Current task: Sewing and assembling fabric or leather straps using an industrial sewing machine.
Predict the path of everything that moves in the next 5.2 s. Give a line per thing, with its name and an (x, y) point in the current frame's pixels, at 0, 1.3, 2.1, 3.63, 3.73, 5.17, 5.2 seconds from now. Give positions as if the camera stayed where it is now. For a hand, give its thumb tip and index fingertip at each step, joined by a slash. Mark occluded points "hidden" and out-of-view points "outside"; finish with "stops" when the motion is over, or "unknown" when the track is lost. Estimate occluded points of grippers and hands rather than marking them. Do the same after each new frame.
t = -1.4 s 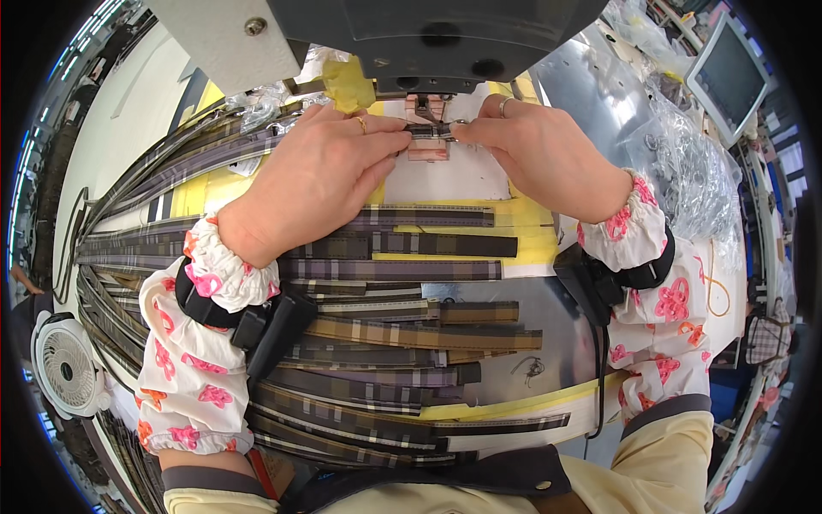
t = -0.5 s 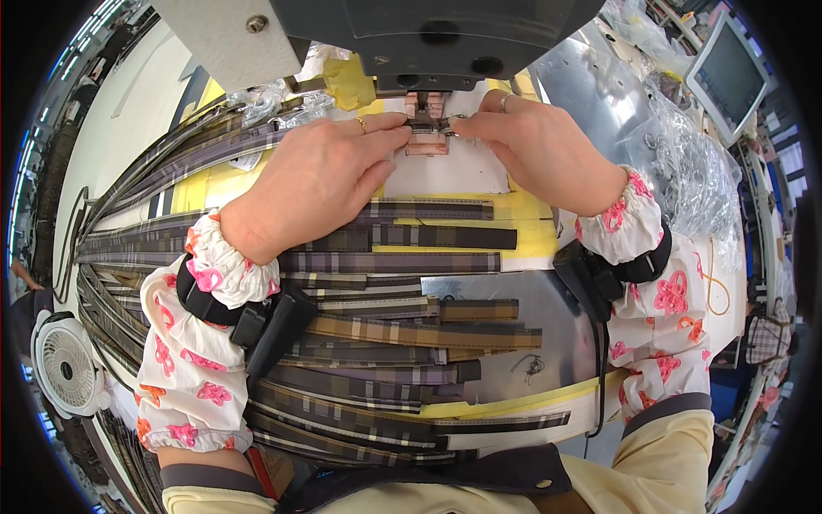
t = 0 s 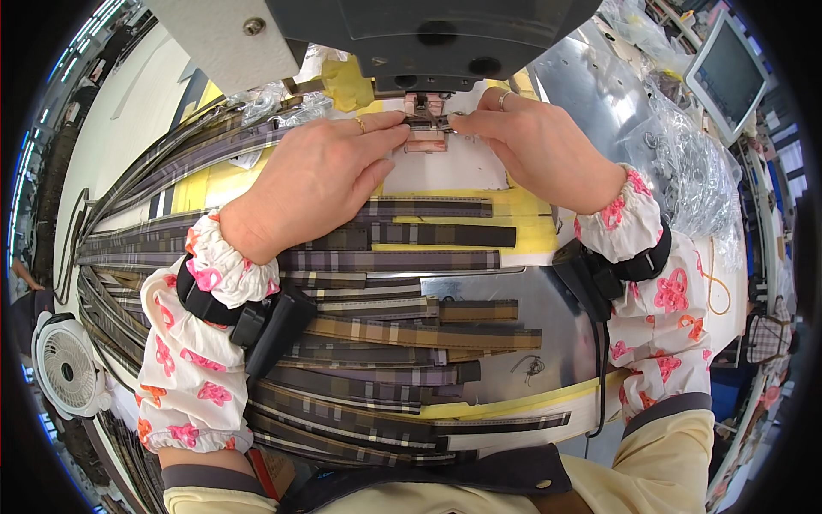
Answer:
dark plaid fabric strap: (419, 125) (420, 128) (435, 186) hidden hidden hidden hidden
dark plaid fabric strap: (430, 207) (430, 207) (430, 207) (398, 147) (418, 170) (427, 148) (429, 149)
silver metal clasp: (453, 122) (453, 127) (466, 186) hidden hidden hidden hidden
left hand: (378, 163)/(402, 132) (375, 157)/(400, 136) (398, 186)/(412, 182) (396, 160)/(409, 141) (410, 175)/(414, 156) (422, 153)/(400, 156) (423, 155)/(400, 157)
right hand: (494, 135)/(463, 123) (486, 140)/(463, 129) (471, 192)/(472, 201) (551, 180)/(553, 161) (618, 174)/(622, 164) (470, 164)/(463, 148) (469, 164)/(462, 145)

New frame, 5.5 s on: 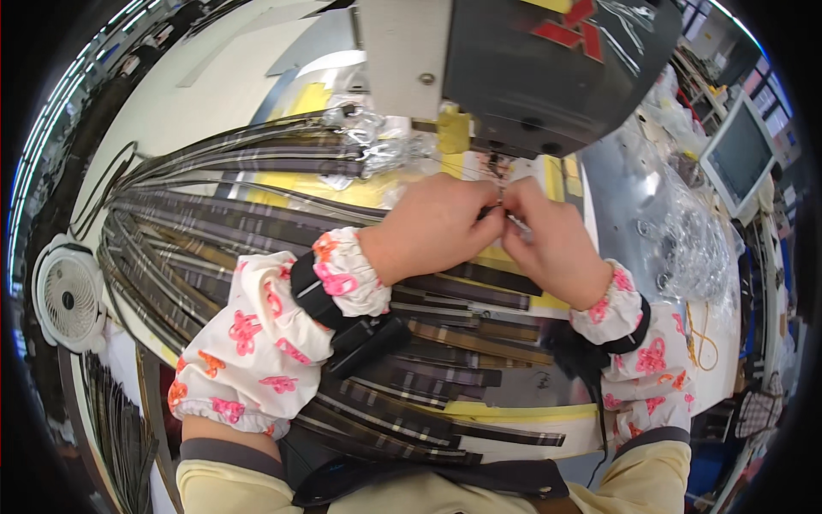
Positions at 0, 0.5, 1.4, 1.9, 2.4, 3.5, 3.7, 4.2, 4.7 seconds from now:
dark plaid fabric strap: (488, 211) (502, 205) (503, 180) (498, 179) (496, 182) (496, 197) stops
silver metal clasp: (509, 216) (518, 208) (533, 192) (534, 192) (525, 196) (511, 203) (513, 202) (513, 202) (510, 195)
left hand: (497, 214)/(488, 205) (497, 215)/(499, 214) (451, 189)/(484, 189) (460, 194)/(491, 187) (475, 204)/(497, 192) (467, 196)/(496, 187) (469, 192)/(492, 185) (468, 185)/(485, 179) (465, 194)/(490, 189)
right hand: (507, 223)/(511, 197) (526, 216)/(515, 201) (522, 197)/(529, 184) (521, 198)/(525, 183) (522, 204)/(523, 190) (535, 207)/(516, 191) (536, 208)/(515, 193) (538, 204)/(517, 197) (538, 213)/(518, 198)

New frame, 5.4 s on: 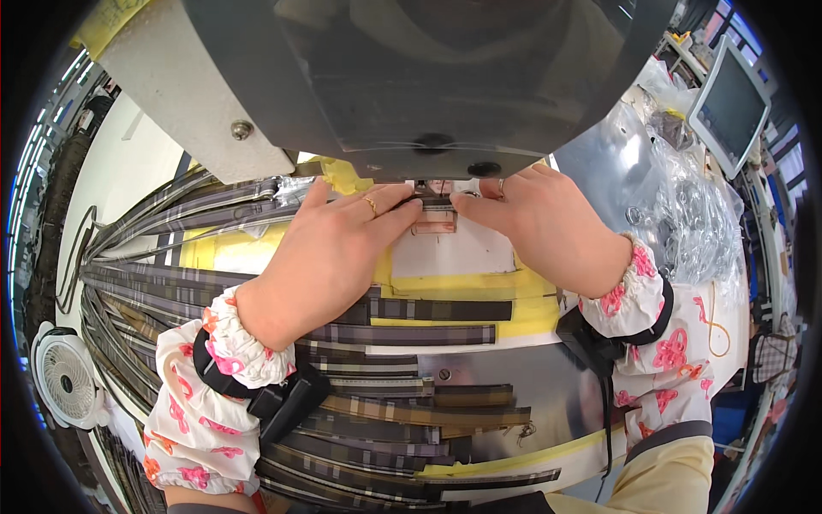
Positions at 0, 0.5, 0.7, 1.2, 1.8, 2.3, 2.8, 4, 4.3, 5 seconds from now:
dark plaid fabric strap: (434, 202) (433, 199) (434, 197) (435, 199) (436, 205) (435, 203) (432, 197) (433, 205) (434, 200) (421, 300)
silver metal clasp: (464, 195) (463, 193) (461, 188) (463, 191) (463, 196) (461, 194) (461, 187) (463, 196) (461, 192) (439, 325)
left hand: (372, 240)/(412, 207) (365, 232)/(409, 203) (363, 229)/(407, 202) (363, 228)/(406, 203) (367, 231)/(409, 208) (365, 232)/(409, 206) (361, 231)/(404, 203) (375, 234)/(406, 213) (376, 231)/(403, 208) (393, 285)/(429, 258)
right hand: (502, 223)/(480, 207) (504, 223)/(478, 202) (503, 220)/(473, 199) (505, 220)/(474, 202) (505, 224)/(475, 205) (505, 220)/(471, 202) (505, 216)/(468, 195) (508, 223)/(471, 204) (505, 218)/(472, 202) (483, 323)/(481, 306)

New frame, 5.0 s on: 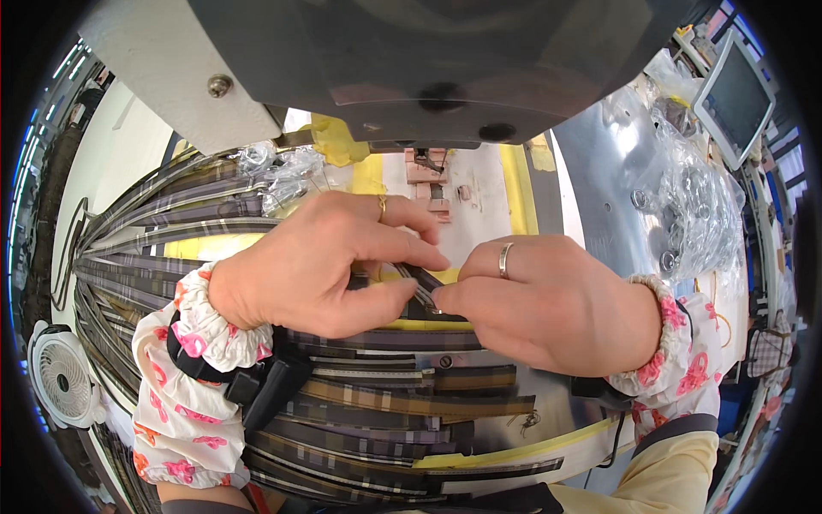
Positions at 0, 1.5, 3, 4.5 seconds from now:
dark plaid fabric strap: (419, 283) (430, 177) (432, 177) (429, 170)
silver metal clasp: (438, 310) (461, 170) (462, 167) (461, 160)
left hand: (389, 266)/(427, 238) (362, 215)/(402, 187) (382, 205)/(404, 183) (383, 211)/(405, 178)
right hand: (485, 307)/(483, 289) (502, 200)/(477, 189) (505, 195)/(485, 184) (508, 190)/(477, 172)

